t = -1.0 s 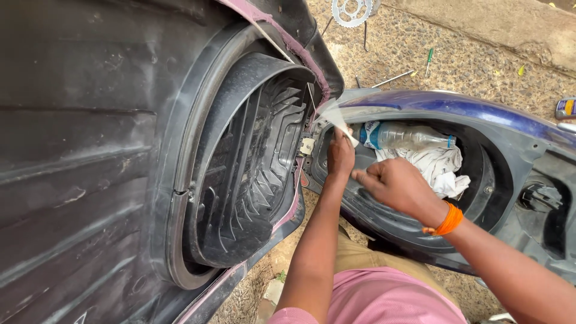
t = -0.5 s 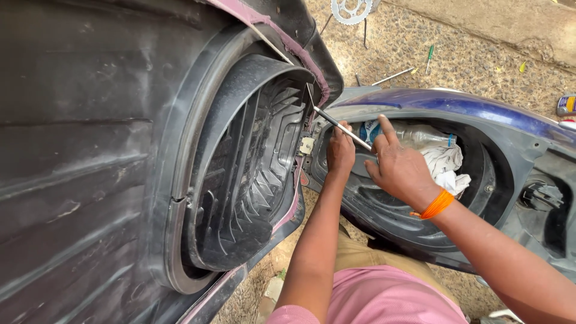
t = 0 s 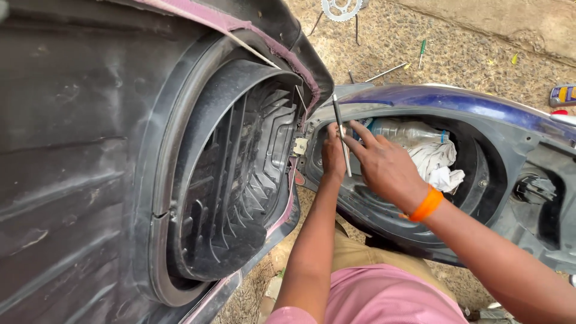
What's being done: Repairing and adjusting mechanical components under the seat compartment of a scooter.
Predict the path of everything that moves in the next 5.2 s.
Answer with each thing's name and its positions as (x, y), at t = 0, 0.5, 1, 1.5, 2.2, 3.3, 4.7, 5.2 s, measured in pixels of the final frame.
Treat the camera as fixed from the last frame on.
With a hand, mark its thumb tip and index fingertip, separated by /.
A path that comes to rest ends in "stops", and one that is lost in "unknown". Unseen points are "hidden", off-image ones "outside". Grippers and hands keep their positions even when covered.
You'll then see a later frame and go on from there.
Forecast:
metal T-handle socket wrench: (342, 136) (333, 146) (340, 137) (326, 142) (318, 143) (345, 200) (318, 184) (312, 167)
crumpled white cloth: (435, 164) (435, 164) (435, 164) (435, 164) (435, 164) (435, 164) (435, 164) (417, 146)
left hand: (343, 135)/(338, 126) (343, 139)/(336, 130) (326, 149)/(330, 138) (323, 135)/(328, 138) (322, 136)/(322, 140) (338, 181)/(344, 181) (303, 184)/(313, 174) (296, 173)/(302, 164)
right hand: (356, 165)/(354, 148) (340, 152)/(346, 139) (347, 126)/(333, 142) (349, 139)/(350, 122) (323, 143)/(328, 142) (349, 201)/(343, 185) (315, 185)/(321, 176) (386, 144)/(399, 125)

